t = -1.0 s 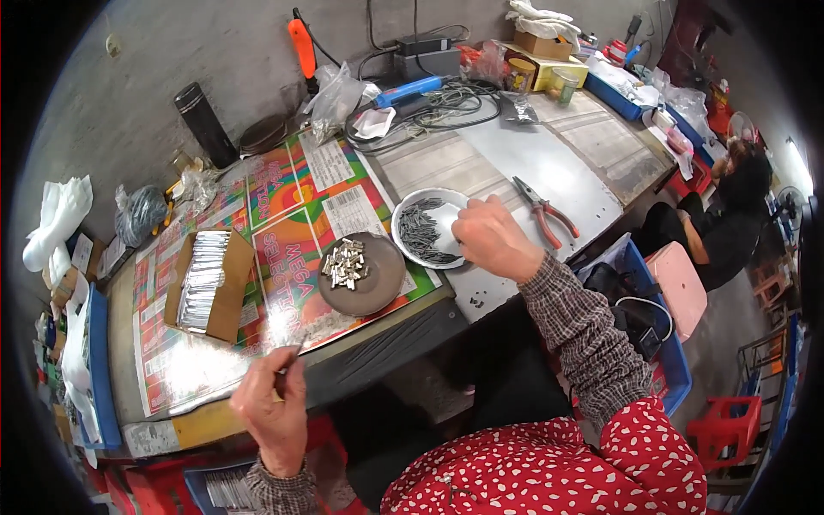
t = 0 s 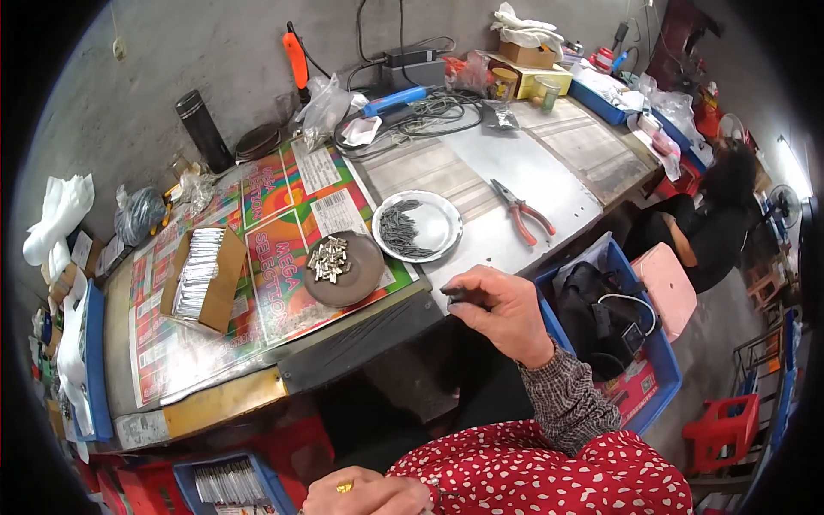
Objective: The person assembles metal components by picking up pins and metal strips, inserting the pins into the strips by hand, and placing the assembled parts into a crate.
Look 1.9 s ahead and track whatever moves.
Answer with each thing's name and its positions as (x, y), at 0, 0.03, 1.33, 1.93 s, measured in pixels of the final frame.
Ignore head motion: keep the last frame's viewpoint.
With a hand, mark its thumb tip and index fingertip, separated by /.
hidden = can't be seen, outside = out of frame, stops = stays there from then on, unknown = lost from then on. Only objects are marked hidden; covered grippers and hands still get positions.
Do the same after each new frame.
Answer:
bunch of dark gray pins: (461, 296) (461, 297) (449, 332) (442, 336)
left hand: (412, 493)/(413, 489) (414, 497)/(413, 493) outside outside
right hand: (455, 308)/(449, 287) (455, 310)/(448, 291) (439, 344)/(435, 332) (436, 350)/(431, 338)

